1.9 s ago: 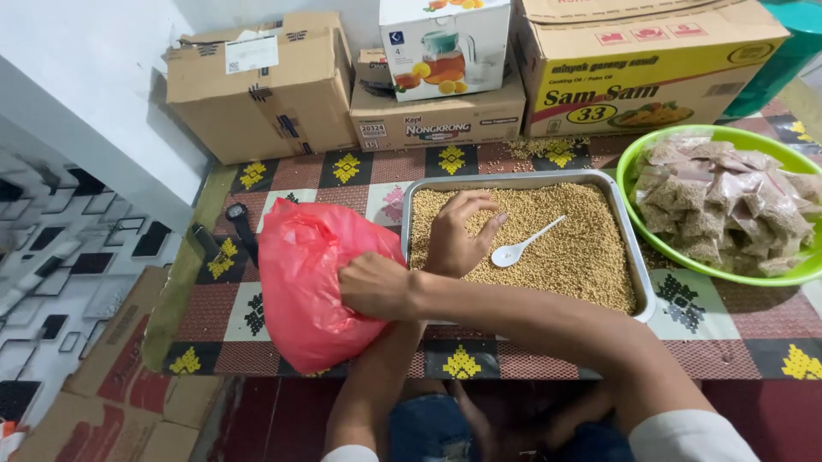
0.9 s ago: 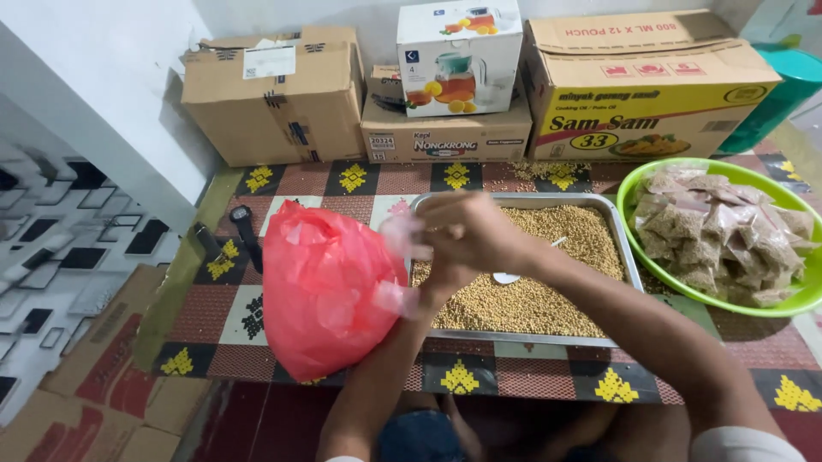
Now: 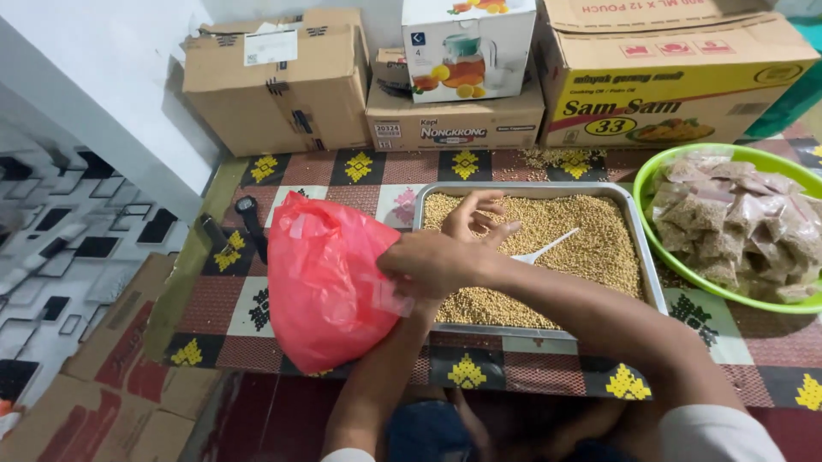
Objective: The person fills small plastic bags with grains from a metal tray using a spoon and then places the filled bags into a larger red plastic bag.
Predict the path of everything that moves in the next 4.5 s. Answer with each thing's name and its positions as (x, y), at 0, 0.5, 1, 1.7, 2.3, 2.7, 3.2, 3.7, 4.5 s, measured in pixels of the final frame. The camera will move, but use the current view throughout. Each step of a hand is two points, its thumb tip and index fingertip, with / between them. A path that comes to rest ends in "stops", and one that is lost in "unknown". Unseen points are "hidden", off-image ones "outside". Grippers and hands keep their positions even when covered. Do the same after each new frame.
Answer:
white plastic spoon: (537, 254) (537, 254) (537, 254) (537, 254) (537, 254) (537, 254) (530, 255) (549, 209) (559, 191)
small clear zip bag: (406, 201) (347, 248) (504, 161) (526, 228) (520, 214) (517, 220) (510, 214) stops
left hand: (517, 228)/(502, 195) (515, 225)/(499, 202) (475, 190)/(485, 183) (521, 243)/(541, 206) (529, 235)/(527, 194) (533, 236)/(527, 202) (523, 224)/(514, 197) (523, 224)/(512, 197) (526, 226)/(512, 204)
right hand: (399, 296)/(402, 280) (352, 254)/(362, 246) (511, 190)/(499, 187) (523, 253)/(512, 253) (541, 209)/(543, 219) (532, 217)/(537, 224) (550, 246)/(537, 244) (585, 198)/(573, 207) (587, 174)/(569, 171)

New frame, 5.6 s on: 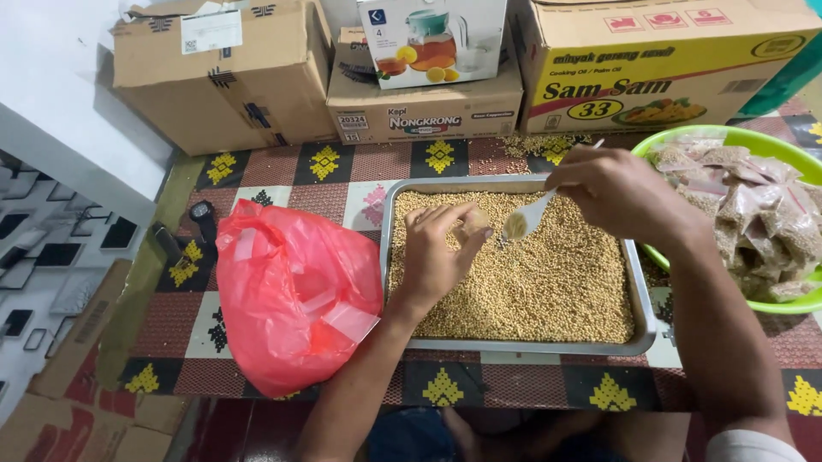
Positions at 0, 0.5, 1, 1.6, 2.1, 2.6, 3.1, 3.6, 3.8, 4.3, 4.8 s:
white plastic spoon: (532, 213) (525, 201) (534, 198) (518, 272) stops
small clear zip bag: (470, 228) (479, 232) (467, 214) (489, 225) (484, 228) (483, 233) (569, 186) hidden hidden hidden hidden
small clear zip bag: (351, 321) (351, 321) (351, 321) (351, 321) (351, 321) (351, 321) (351, 321) (351, 321) (351, 321) (420, 271) (501, 214)
left hand: (494, 231)/(477, 207) (498, 236)/(487, 219) (476, 216)/(470, 194) (508, 249)/(495, 188) (495, 229)/(496, 224) (488, 228)/(496, 224) (492, 236)/(480, 188) (487, 227)/(474, 196) (485, 232)/(476, 201) (486, 232)/(478, 202) (504, 251)/(486, 185)
right hand: (561, 189)/(546, 186) (568, 179)/(535, 172) (572, 181)/(553, 181) (513, 225)/(504, 219) (496, 230)/(498, 229) (496, 223)/(490, 222) (610, 183)/(587, 171) (727, 150)/(743, 169) (537, 234)/(503, 212) (386, 282)/(382, 281) (512, 233)/(498, 222)

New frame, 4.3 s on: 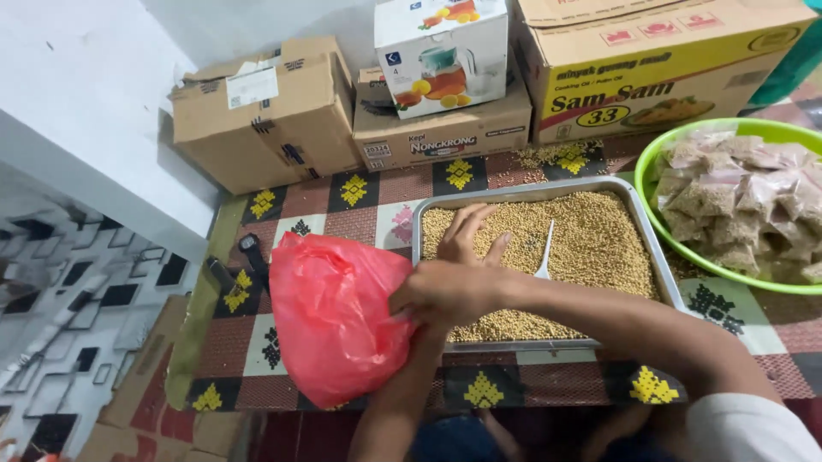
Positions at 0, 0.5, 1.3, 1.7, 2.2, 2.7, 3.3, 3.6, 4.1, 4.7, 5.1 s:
white plastic spoon: (545, 261) (545, 261) (545, 261) (541, 264) (542, 235) (519, 269) (548, 205) (528, 200) (534, 262) (533, 209) (532, 205)
small clear zip bag: (441, 272) (515, 210) (507, 216) (499, 205) (495, 206) (495, 222) (497, 232) (491, 231) (491, 224) (494, 234) (493, 232)
left hand: (506, 231)/(496, 204) (523, 244)/(501, 187) (516, 239)/(509, 205) (510, 228)/(498, 195) (506, 225)/(491, 197) (509, 239)/(499, 209) (521, 242)/(504, 217) (502, 243)/(497, 222) (500, 238)/(494, 215) (516, 238)/(506, 225) (513, 235)/(503, 220)
right hand: (418, 284)/(414, 283) (529, 227)/(515, 218) (550, 206)/(539, 200) (556, 247)/(530, 246) (561, 222)/(553, 224) (534, 264)/(528, 270) (590, 195)/(557, 187) (565, 200)/(548, 200) (550, 252)/(543, 260) (571, 192)/(543, 184) (566, 186)/(546, 183)

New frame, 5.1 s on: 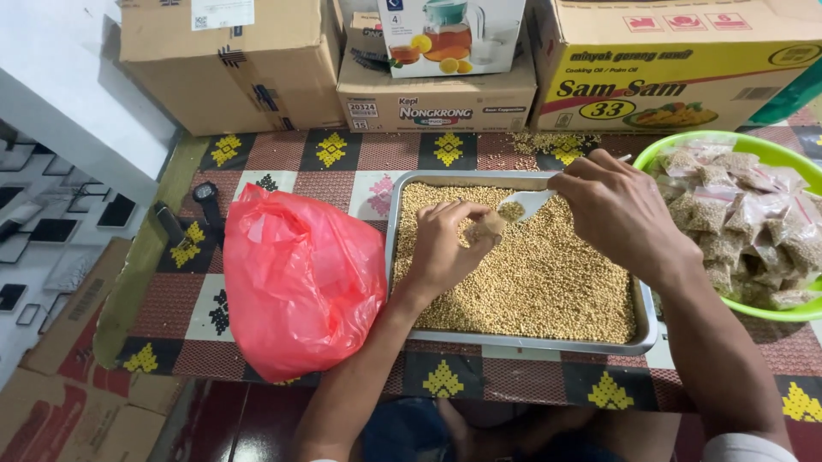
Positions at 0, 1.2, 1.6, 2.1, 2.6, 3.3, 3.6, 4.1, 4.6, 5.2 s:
white plastic spoon: (529, 203) (521, 258) stops
small clear zip bag: (485, 228) (505, 234) (502, 227) (493, 226) (492, 214) (494, 227) (607, 201) hidden hidden hidden
left hand: (505, 233)/(496, 215) (509, 245)/(516, 226) (502, 228)/(499, 213) (490, 223)/(494, 216) (490, 217)/(494, 210) (489, 224)/(494, 220) (489, 218)/(492, 196) (500, 233)/(498, 217) stops
right hand: (571, 188)/(549, 181) (526, 231)/(507, 232) (518, 214)/(509, 208) (506, 224)/(503, 221) (506, 218)/(502, 210) (507, 228)/(504, 225) (640, 183)/(614, 194) (662, 206)/(632, 195) (325, 296)/(333, 288) (317, 317)/(315, 315)

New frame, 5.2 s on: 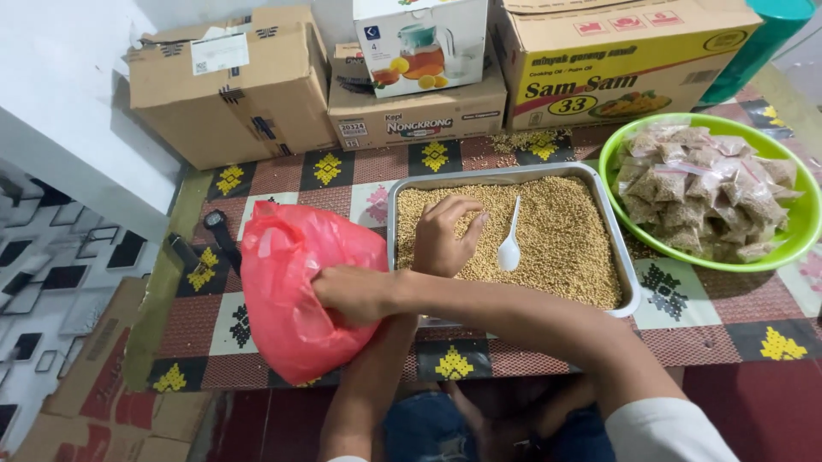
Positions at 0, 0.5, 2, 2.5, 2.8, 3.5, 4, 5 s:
white plastic spoon: (511, 240) (511, 240) (511, 240) (511, 240) (511, 240) (511, 240) (511, 216) (510, 200)
small clear zip bag: hidden hidden (480, 199) (475, 205) (478, 207) (467, 202) (465, 206) (461, 211)
left hand: (485, 216)/(484, 210) (482, 218)/(481, 212) (471, 198)/(467, 190) (501, 221)/(482, 179) (494, 223)/(479, 186) (483, 212)/(468, 184) (484, 216)/(471, 189) (485, 221)/(464, 188)
right hand: (331, 315)/(329, 315) (336, 306)/(348, 309) (499, 193)/(497, 206) (495, 204)/(502, 213) (494, 199)/(501, 211) (508, 192)/(504, 197) (531, 194)/(514, 198) (547, 177)/(523, 180)

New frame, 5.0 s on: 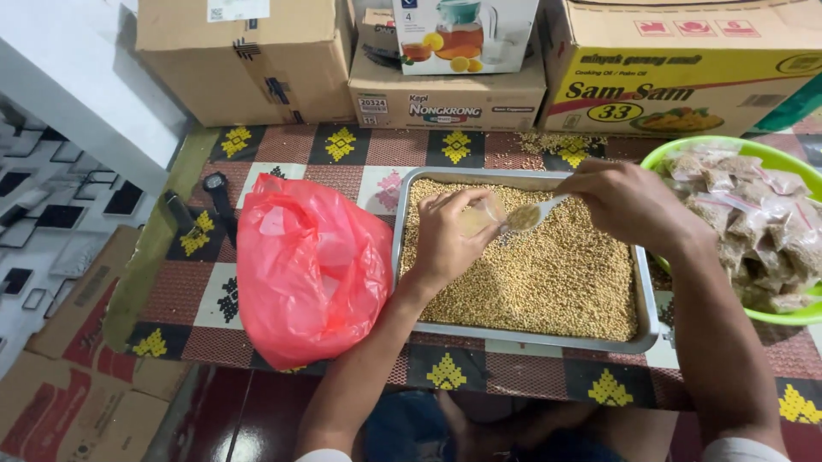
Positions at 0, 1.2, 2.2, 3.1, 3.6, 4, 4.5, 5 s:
white plastic spoon: (538, 212) (511, 240) (519, 244) (519, 201) (539, 253) (507, 284) (546, 218) (516, 195)
left hand: (506, 230)/(489, 191) (496, 223)/(482, 194) (491, 210)/(476, 190) (505, 232)/(491, 211) (494, 213)/(475, 195) (496, 226)/(480, 200) (504, 237)/(490, 218) (505, 230)/(485, 215)
right hand: (583, 192)/(555, 191) (537, 213)/(520, 223) (552, 222)/(526, 226) (567, 202)/(549, 187) (565, 207)/(535, 202) (536, 255)/(499, 241) (595, 185)/(575, 178) (587, 191)/(561, 151)

